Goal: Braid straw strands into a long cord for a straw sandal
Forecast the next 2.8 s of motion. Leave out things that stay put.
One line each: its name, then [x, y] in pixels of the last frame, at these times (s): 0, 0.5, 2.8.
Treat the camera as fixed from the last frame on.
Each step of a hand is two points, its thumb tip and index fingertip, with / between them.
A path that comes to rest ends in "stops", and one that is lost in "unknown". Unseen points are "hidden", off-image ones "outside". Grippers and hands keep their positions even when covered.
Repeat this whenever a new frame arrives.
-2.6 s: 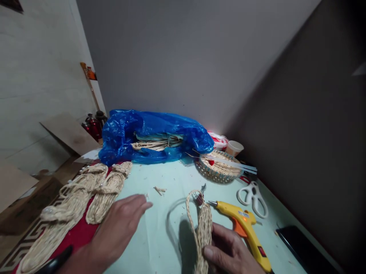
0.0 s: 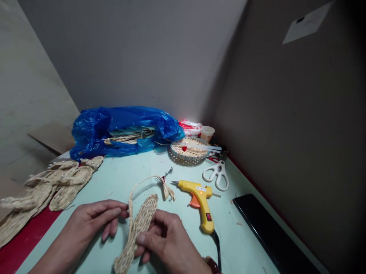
small woven straw sole with braided cord: [140, 227] [138, 227] [124, 190]
left hand: [126, 210]/[127, 214] [122, 203]/[125, 211] [114, 192]/[110, 177]
right hand: [129, 236]/[131, 230] [130, 234]/[134, 234] [176, 181]/[170, 179]

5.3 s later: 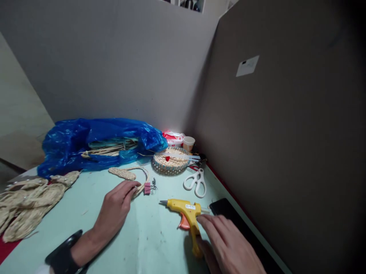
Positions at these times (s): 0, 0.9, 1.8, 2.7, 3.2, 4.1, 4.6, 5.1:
small woven straw sole with braided cord: [130, 175] [125, 174] [120, 177] [124, 194] [117, 203] [121, 204] [122, 197] [125, 191]
pink binder clip: [148, 188] [144, 188] [142, 193] [140, 189] [132, 191] [132, 191] [139, 187] [139, 187]
left hand: [136, 187]/[140, 187] [143, 183]/[144, 192] [136, 193]/[138, 201] [124, 215]/[126, 217] [122, 243]/[122, 239] [126, 234]/[119, 249] [128, 229]/[123, 236] [126, 216]/[132, 208]
right hand: [204, 240]/[197, 221] [147, 192]/[152, 181] [148, 196]/[147, 191] [148, 190]/[150, 189] [118, 250]/[118, 254] [124, 261]/[130, 269] [146, 186]/[146, 178] [141, 192]/[142, 188]

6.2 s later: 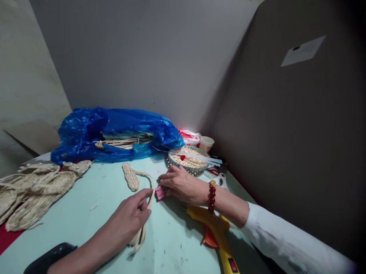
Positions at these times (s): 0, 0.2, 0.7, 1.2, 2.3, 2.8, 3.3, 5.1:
small woven straw sole with braided cord: [151, 184] [146, 187] [150, 185] [150, 184] [154, 182] [156, 180] stops
left hand: [153, 207]/[155, 195] [150, 200]/[149, 189] [151, 207]/[153, 195] [152, 205]/[155, 197] [151, 202]/[155, 196] [154, 202]/[161, 197] [153, 204]/[160, 198] [150, 206]/[156, 207]

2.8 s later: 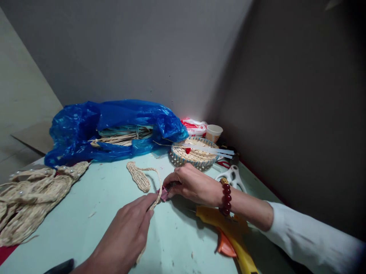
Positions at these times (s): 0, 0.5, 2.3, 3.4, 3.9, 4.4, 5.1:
small woven straw sole with braided cord: [158, 180] [158, 179] [156, 178] hidden hidden [134, 184] [155, 201]
pink binder clip: [164, 195] [163, 194] [161, 193] [171, 198] stops
single straw strand: hidden hidden hidden hidden [116, 134] [94, 206] outside
left hand: [157, 207]/[165, 199] [156, 210]/[164, 200] [153, 211]/[160, 210] unknown
right hand: [164, 195]/[162, 197] [165, 196]/[162, 195] [167, 191]/[163, 190] [119, 144]/[121, 138] [112, 139]/[114, 134] [84, 202]/[103, 196] outside

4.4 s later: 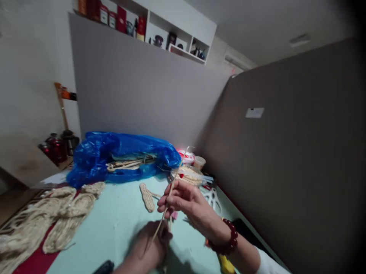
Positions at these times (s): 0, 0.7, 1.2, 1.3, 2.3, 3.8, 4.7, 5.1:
small woven straw sole with braided cord: [152, 198] [176, 204] [173, 203] [175, 203] [178, 204] [175, 204] stops
single straw strand: [169, 197] [190, 243] [192, 230] [197, 226] [201, 234] [191, 238] [188, 236] [182, 237]
left hand: [175, 231]/[173, 232] [186, 242]/[183, 243] [189, 235]/[186, 235] [189, 235]/[186, 235] [189, 233]/[185, 233] [191, 232]/[185, 233] [192, 237]/[183, 237] [190, 236]/[181, 240]
right hand: [169, 194]/[167, 195] [215, 267]/[199, 266] [199, 237]/[197, 241] [197, 239]/[198, 245] [209, 239]/[205, 260] [202, 259]/[197, 265] [191, 233]/[192, 248] [186, 234]/[192, 251]

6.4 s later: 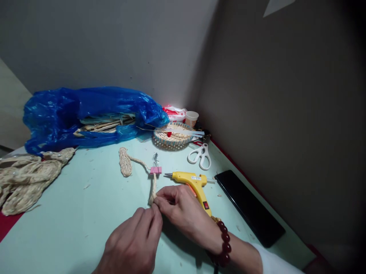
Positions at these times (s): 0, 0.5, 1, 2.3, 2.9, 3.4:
single straw strand: [153, 202] [158, 200] [156, 202] [132, 245] [150, 204] [148, 205]
left hand: [149, 229]/[163, 215] [164, 196]/[160, 205] [156, 200]/[149, 209] [152, 196]/[151, 209] [150, 207]/[152, 221] [149, 224]/[160, 213]
right hand: [159, 199]/[163, 214] [161, 197]/[161, 214] [169, 203]/[169, 213] [148, 199]/[153, 210] [156, 200]/[158, 210] [153, 202]/[151, 209]

